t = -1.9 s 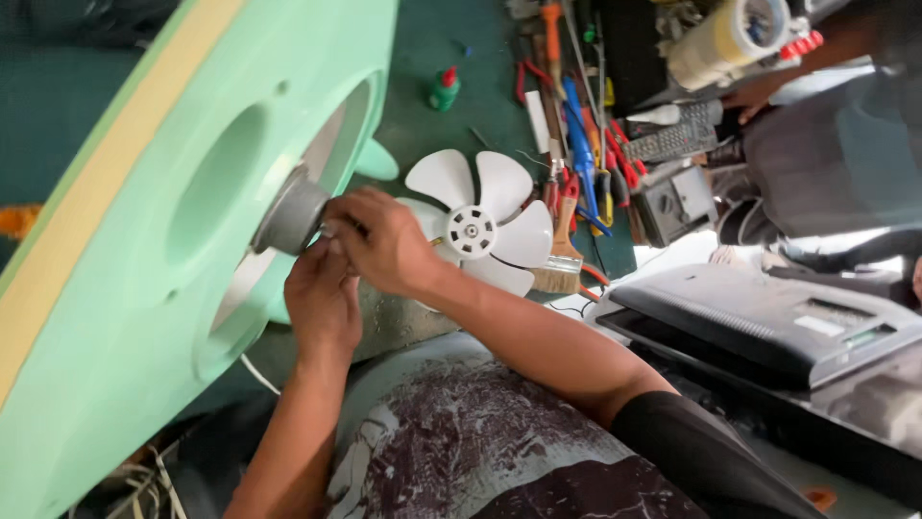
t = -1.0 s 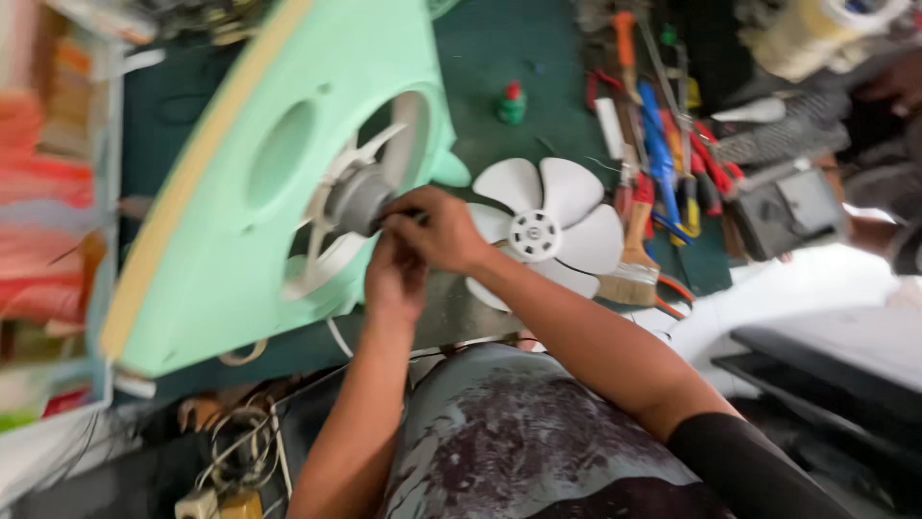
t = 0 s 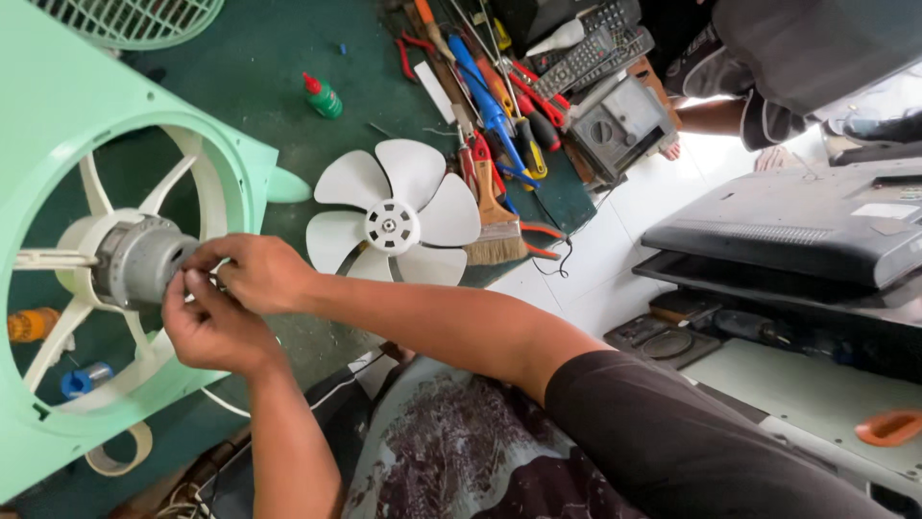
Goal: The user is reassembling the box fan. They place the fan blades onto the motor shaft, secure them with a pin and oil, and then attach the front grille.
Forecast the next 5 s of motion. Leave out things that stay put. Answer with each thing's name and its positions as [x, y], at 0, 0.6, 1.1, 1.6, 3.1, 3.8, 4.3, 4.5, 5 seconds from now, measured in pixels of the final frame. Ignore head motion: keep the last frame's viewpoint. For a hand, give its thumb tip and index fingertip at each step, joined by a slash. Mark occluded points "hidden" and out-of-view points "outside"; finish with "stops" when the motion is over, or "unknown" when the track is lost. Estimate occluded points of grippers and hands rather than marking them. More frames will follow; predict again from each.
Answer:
orange-handled pliers: [536, 239] [536, 239] [523, 229] [510, 218] [234, 237] [238, 241] [227, 233] [234, 224] [272, 226]
left hand: [187, 282]/[181, 279] [201, 275]/[200, 275] unknown
right hand: [219, 275]/[176, 272] [247, 259]/[209, 248] [535, 254]/[526, 226] [527, 241]/[538, 237] [251, 266]/[209, 255] [253, 254]/[210, 247] [254, 249]/[209, 253] [251, 252]/[211, 252] [277, 247]/[237, 231]

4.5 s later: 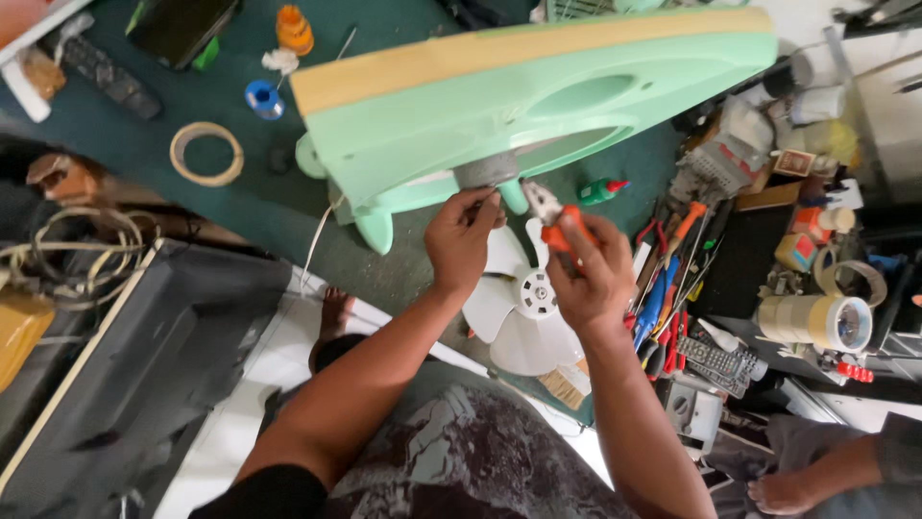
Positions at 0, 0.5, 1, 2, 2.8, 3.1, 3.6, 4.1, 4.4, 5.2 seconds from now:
orange-handled pliers: [559, 226] [556, 246] [538, 294] [550, 194] [723, 389] [829, 487] [869, 514] outside outside [825, 509]
small metal pin: hidden hidden hidden hidden [571, 325] [649, 415] [710, 469] [706, 487] hidden hidden
left hand: [490, 210]/[490, 202] [491, 213]/[489, 202] [486, 226]/[487, 212] [484, 209]/[499, 206] [554, 326]/[563, 325] [637, 423]/[636, 410] [709, 492]/[726, 483] [715, 512]/[726, 500] [672, 440]/[683, 438] [713, 420]/[717, 406]
right hand: [553, 254]/[555, 233] [553, 264]/[564, 237] [544, 328]/[515, 327] [489, 204]/[483, 213] [607, 375]/[623, 349] [678, 438]/[665, 418] [708, 474]/[687, 457] [696, 498]/[686, 482] [724, 493]/[704, 461] [701, 464]/[709, 447]

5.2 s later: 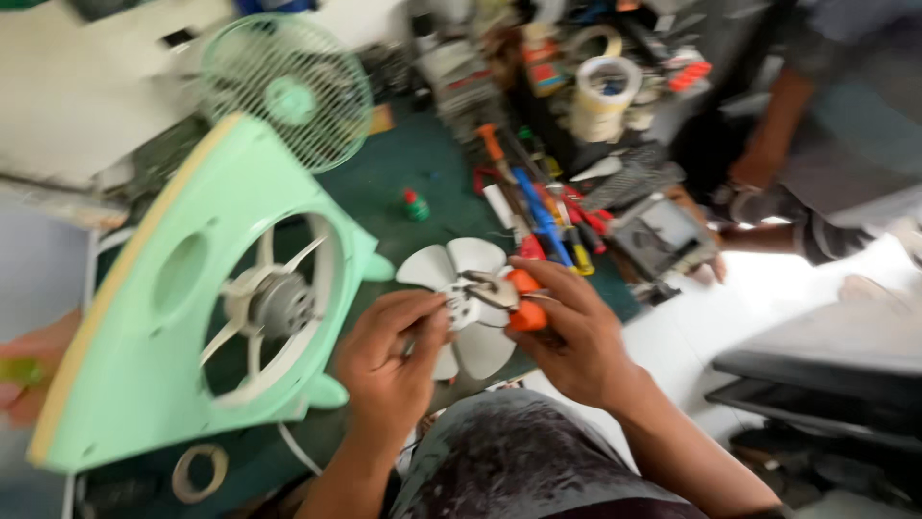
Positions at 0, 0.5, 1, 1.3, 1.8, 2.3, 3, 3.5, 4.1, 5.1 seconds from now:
orange-handled pliers: [521, 300] [525, 315] [534, 331] [521, 355] [502, 364] [500, 368] [502, 367] [504, 370] [506, 372] [509, 365]
small metal pin: hidden [461, 307] [472, 327] [464, 322] [446, 317] [452, 321] [450, 323] [453, 325] [457, 329] [461, 330]
left hand: [440, 322]/[437, 310] [455, 328]/[429, 325] [469, 355]/[442, 359] [471, 346]/[439, 344] [452, 355]/[419, 352] [456, 358]/[421, 355] [444, 358]/[408, 346] [449, 357]/[421, 353] [453, 359]/[427, 356] [457, 360]/[430, 354]
right hand: [508, 337]/[514, 317] [512, 344]/[521, 324] [529, 355]/[538, 346] [505, 387]/[498, 374] [497, 410]/[477, 395] [488, 402]/[489, 403] [498, 409]/[476, 394] [498, 408]/[473, 379] [498, 413]/[476, 394] [496, 402]/[488, 382]

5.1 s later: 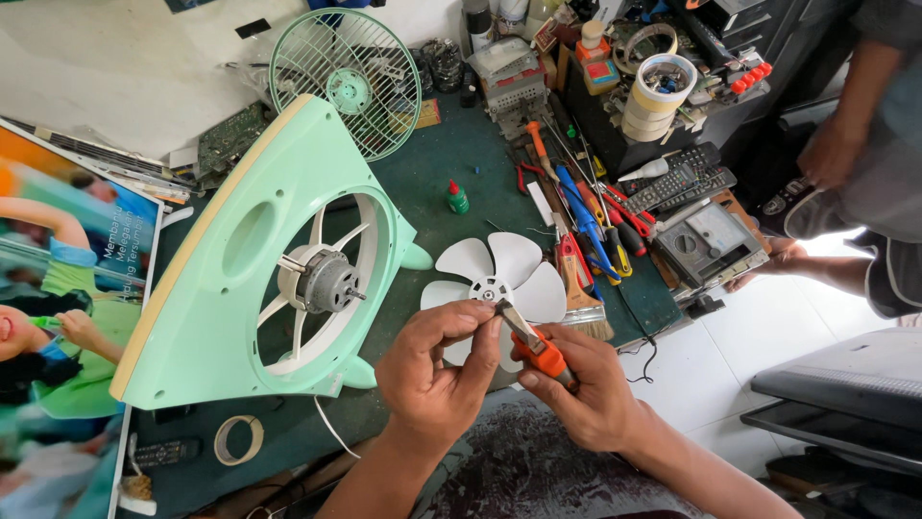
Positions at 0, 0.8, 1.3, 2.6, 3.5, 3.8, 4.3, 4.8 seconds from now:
orange-handled pliers: [540, 350] [542, 348] [547, 349] [462, 320] [441, 289] [467, 282] [483, 277] [489, 278]
left hand: [492, 338]/[467, 329] [493, 332]/[471, 322] [499, 339]/[475, 328] [437, 367]/[428, 359] [350, 308]/[354, 300] [357, 292]/[356, 295] stops
right hand: [527, 384]/[519, 367] [534, 382]/[521, 366] [535, 385]/[520, 368] [451, 364]/[455, 363] [431, 312]/[433, 316] [453, 305]/[453, 310] [468, 296]/[469, 305] [472, 300]/[473, 307]

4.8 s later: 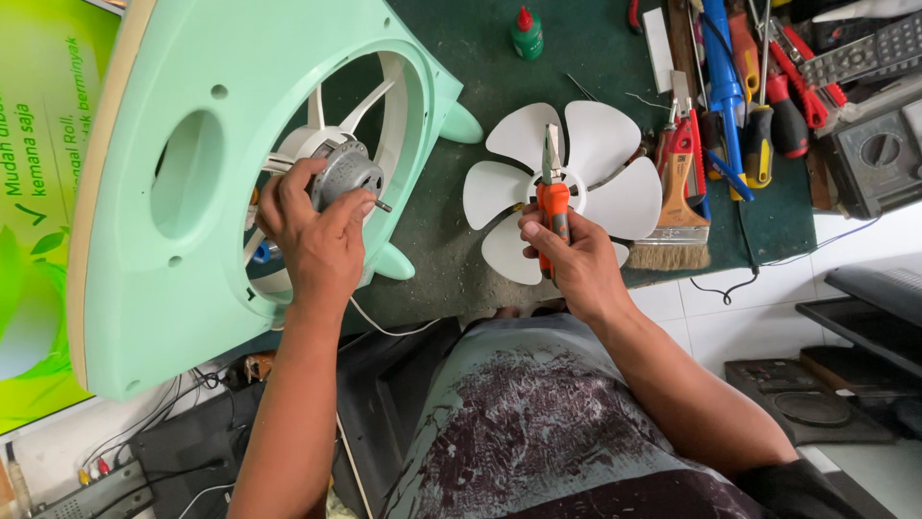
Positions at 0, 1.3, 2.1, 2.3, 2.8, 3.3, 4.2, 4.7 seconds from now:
orange-handled pliers: [553, 199] [439, 203] [428, 205] [429, 209] [435, 206] [444, 200] [446, 202] [457, 198]
left hand: [370, 204]/[367, 206] [365, 209]/[359, 215] [370, 232]/[357, 230] [382, 243]/[387, 233] [405, 208]/[411, 197] stops
right hand: [525, 232]/[526, 234] [460, 235]/[466, 215] [443, 233]/[428, 203] [446, 236]/[431, 206] [450, 241]/[442, 205] [461, 235]/[454, 199] [454, 236]/[458, 197] [466, 235]/[472, 199]

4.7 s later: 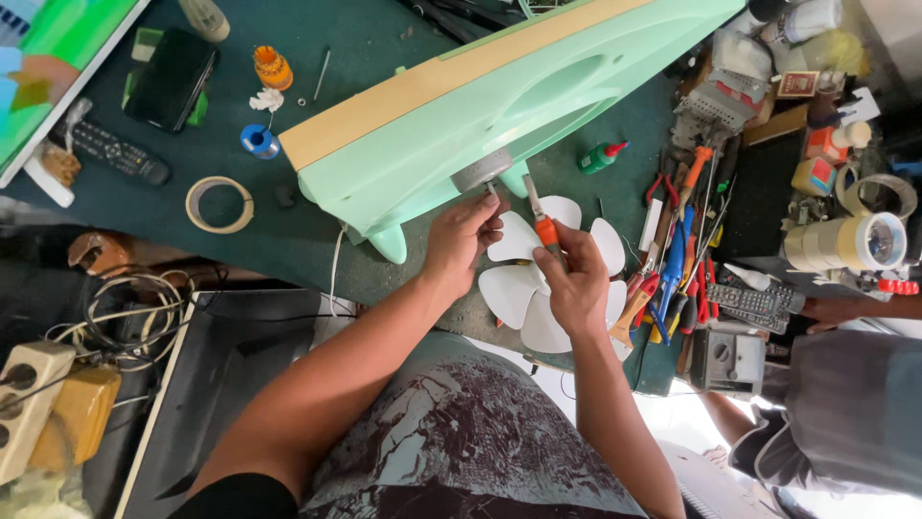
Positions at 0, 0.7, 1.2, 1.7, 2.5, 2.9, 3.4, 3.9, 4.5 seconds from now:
mint green box fan housing: [497, 115] [497, 115] [497, 115] [497, 115] [497, 115] [492, 99] [486, 94] [466, 107] [466, 107]
orange-handled pliers: [545, 229] [625, 342] [676, 346] [682, 308] stops
left hand: [501, 206]/[500, 201] [505, 203]/[494, 208] [483, 198]/[477, 203] [484, 194]/[482, 202] [361, 310]/[373, 329] [275, 360]/[281, 344] [274, 306]/[261, 347] [401, 244]/[449, 282] [407, 300]/[418, 285]
right hand: [538, 260]/[555, 237] [614, 364]/[636, 348] [662, 356]/[693, 352] [672, 327]/[696, 320] [529, 274]/[529, 274] [488, 210]/[490, 216] [504, 190]/[476, 222] [409, 290]/[440, 257] [521, 326]/[527, 324]

